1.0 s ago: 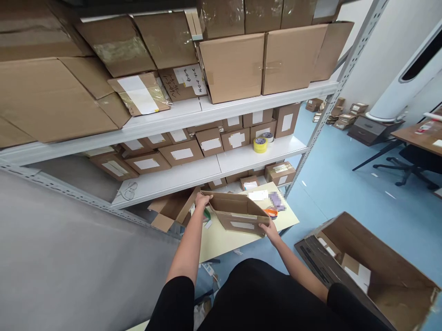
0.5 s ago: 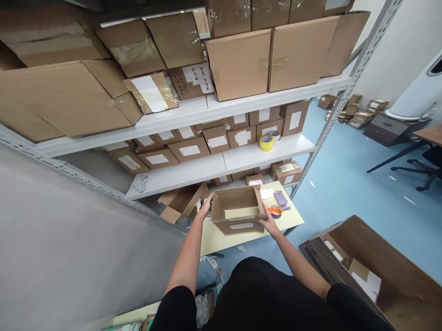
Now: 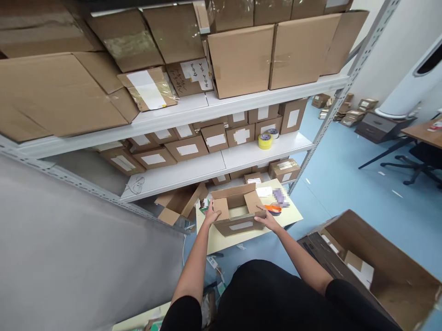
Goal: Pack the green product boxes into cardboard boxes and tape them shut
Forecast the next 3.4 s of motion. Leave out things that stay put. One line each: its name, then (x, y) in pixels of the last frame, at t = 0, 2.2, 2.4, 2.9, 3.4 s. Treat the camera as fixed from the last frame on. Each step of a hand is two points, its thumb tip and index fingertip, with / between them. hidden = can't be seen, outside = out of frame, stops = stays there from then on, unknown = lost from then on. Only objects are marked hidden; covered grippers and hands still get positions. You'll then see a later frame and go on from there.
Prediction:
brown cardboard box: (236, 211) (236, 220) (236, 221) (250, 216) (249, 217)
orange and blue tape dispenser: (273, 209) (271, 206) (270, 205) (281, 196) (253, 209)
left hand: (223, 211)/(213, 197) (220, 217)/(212, 213) (220, 219)/(212, 216) (234, 212)/(226, 208) (235, 215)/(223, 213)
right hand: (256, 219)/(256, 208) (269, 211)/(269, 208) (271, 209)/(272, 207) (283, 203)/(282, 198) (252, 215)/(251, 207)

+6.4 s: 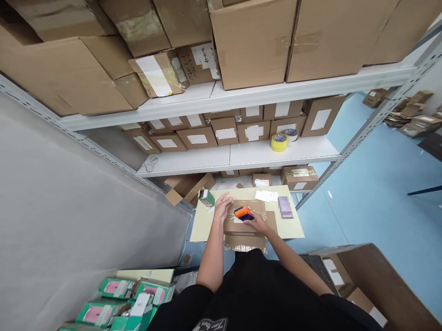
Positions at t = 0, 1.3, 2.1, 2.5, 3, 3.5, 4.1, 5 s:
brown cardboard box: (243, 222) (243, 221) (241, 220) (243, 219) (244, 220) (245, 219) (239, 219) (235, 217)
orange and blue tape dispenser: hidden (250, 215) (247, 214) (247, 212) (248, 213) (275, 214) (277, 216) (279, 219)
left hand: (232, 198)/(229, 193) (208, 210)/(208, 210) (223, 215)/(222, 217) (220, 212)/(222, 215) (226, 212)/(226, 214) (225, 211)/(225, 214) (218, 213)/(218, 216) (215, 213)/(214, 215)

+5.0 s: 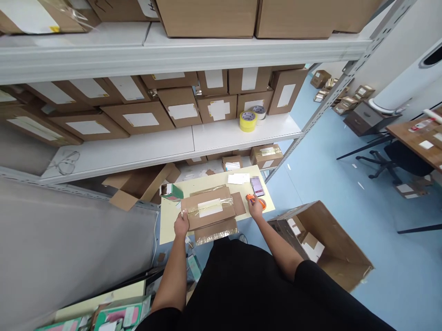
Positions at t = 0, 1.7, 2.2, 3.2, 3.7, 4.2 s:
brown cardboard box: (211, 210) (210, 194) (208, 196) (220, 199) (216, 201) (218, 213)
left hand: (186, 210)/(185, 212) (196, 211)/(191, 205) (192, 217)/(183, 208) (215, 209)/(218, 203) (206, 227)/(203, 220) (205, 236)/(206, 238)
right hand: (248, 200)/(251, 195) (232, 203)/(235, 193) (234, 203)/(238, 190) (227, 204)/(226, 191) (235, 215)/(232, 196) (229, 207)/(226, 192)

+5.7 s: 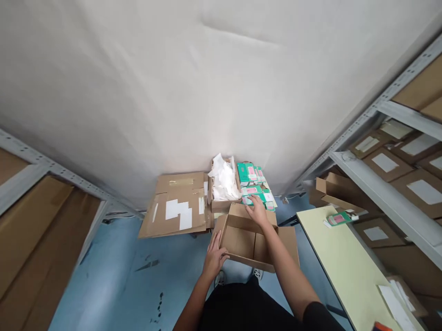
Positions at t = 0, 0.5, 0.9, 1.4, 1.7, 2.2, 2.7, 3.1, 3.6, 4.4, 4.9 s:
brown cardboard box: (250, 241) (230, 230) (231, 226) (223, 233) (221, 237) (261, 238) (356, 275) (390, 278) (377, 248) (376, 243) (376, 243)
green product box: (340, 219) (340, 219) (340, 219) (340, 219) (340, 219) (340, 219) (340, 219) (340, 219) (340, 219) (337, 206) (355, 196)
white padding sheet: hidden hidden (225, 188) (231, 188) (226, 239) (244, 242) (293, 255) (315, 254) (327, 250) (328, 254) (328, 256)
left hand: (227, 256)/(227, 257) (211, 255)/(212, 256) (211, 250)/(212, 249) (205, 253)/(206, 255) (205, 257)/(206, 258) (234, 252)/(234, 254) (308, 264)/(309, 266) (335, 255)/(335, 255) (341, 233)/(344, 229) (340, 201)/(340, 195) (357, 184)/(357, 179)
right hand: (247, 205)/(246, 197) (228, 197)/(228, 187) (236, 192)/(233, 191) (239, 202)/(235, 199) (234, 244)/(232, 232) (278, 248)/(280, 232) (377, 294)/(382, 282) (404, 303)/(411, 295) (381, 246)/(380, 243) (362, 204)/(356, 203) (376, 214)/(368, 214)

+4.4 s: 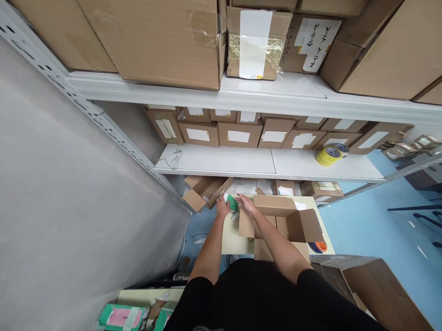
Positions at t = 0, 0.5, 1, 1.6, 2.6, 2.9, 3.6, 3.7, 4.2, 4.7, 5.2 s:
brown cardboard box: (278, 226) (278, 226) (278, 226) (279, 228) (291, 294) outside outside outside outside outside outside
green product box: (231, 202) (229, 192) (272, 212) (273, 220) (277, 283) outside outside outside outside outside outside
white padding sheet: (264, 228) (266, 230) (266, 230) (266, 230) (260, 282) (251, 328) outside outside outside outside outside
left hand: (228, 202)/(222, 194) (219, 193)/(212, 184) (261, 207)/(257, 199) (265, 246)/(262, 225) (278, 330)/(278, 330) outside outside outside outside outside outside
right hand: (239, 195)/(236, 194) (252, 195)/(249, 195) (293, 215)/(288, 211) (292, 219)/(291, 213) (303, 271)/(294, 256) (279, 327)/(265, 308) outside outside outside outside outside

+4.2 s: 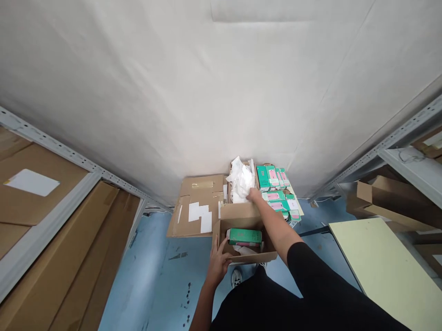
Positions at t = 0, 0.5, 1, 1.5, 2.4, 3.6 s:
brown cardboard box: (244, 235) (244, 234) (243, 239) (265, 238) (431, 302) outside
green product box: (244, 236) (244, 234) (245, 238) (274, 239) (414, 304) (438, 285)
white padding sheet: (243, 184) (244, 183) (245, 182) (289, 211) (395, 279) (439, 282)
left hand: (228, 260)/(232, 261) (230, 257)/(233, 258) (229, 260)/(232, 260) (248, 262)/(250, 262) (362, 285)/(364, 286) (371, 256)/(395, 253)
right hand: (247, 198)/(249, 193) (254, 190)/(254, 191) (255, 186)/(255, 190) unknown

